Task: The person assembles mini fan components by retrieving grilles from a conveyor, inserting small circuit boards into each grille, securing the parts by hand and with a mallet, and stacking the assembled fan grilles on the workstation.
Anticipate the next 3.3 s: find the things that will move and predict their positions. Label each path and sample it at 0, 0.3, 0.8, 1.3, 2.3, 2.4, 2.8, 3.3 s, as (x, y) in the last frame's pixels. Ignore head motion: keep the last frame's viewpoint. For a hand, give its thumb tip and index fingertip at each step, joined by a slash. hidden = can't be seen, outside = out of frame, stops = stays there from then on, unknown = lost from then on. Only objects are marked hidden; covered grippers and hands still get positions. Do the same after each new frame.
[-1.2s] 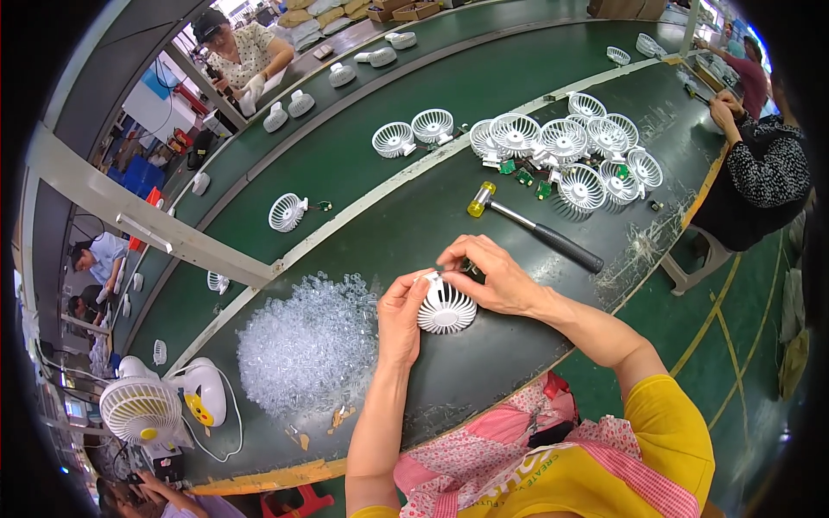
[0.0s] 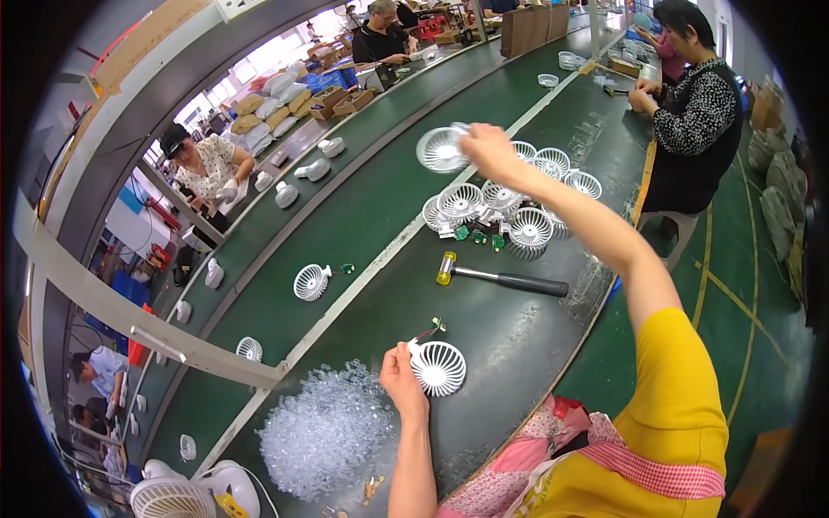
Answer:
white fan grille with wired circuit board: (438, 368) (445, 364) (456, 360) (454, 364) (407, 329) (406, 326) (413, 315) (412, 322)
white round fan grille: (440, 150) (519, 157) (514, 153) stops
white round fan grille: (456, 140) (552, 146) (543, 146) stops
white round fan grille: (311, 281) (311, 281) (326, 261) (314, 286) (542, 178) stops
white round fan grille: (249, 350) (249, 350) (249, 350) (275, 315) (492, 169) stops
left hand: (399, 344)/(412, 348) (402, 342)/(417, 342) (416, 337)/(430, 337) (419, 340)/(430, 337) (434, 351)/(427, 348) (434, 351)/(430, 347) (431, 352)/(425, 345) (418, 347)/(429, 355)
right hand: (469, 154)/(466, 148) (538, 170)/(523, 154) (347, 270)/(327, 259) (305, 309)/(303, 305) (442, 348)/(432, 339) (445, 348)/(434, 339) (439, 348)/(436, 336) (440, 351)/(430, 342)

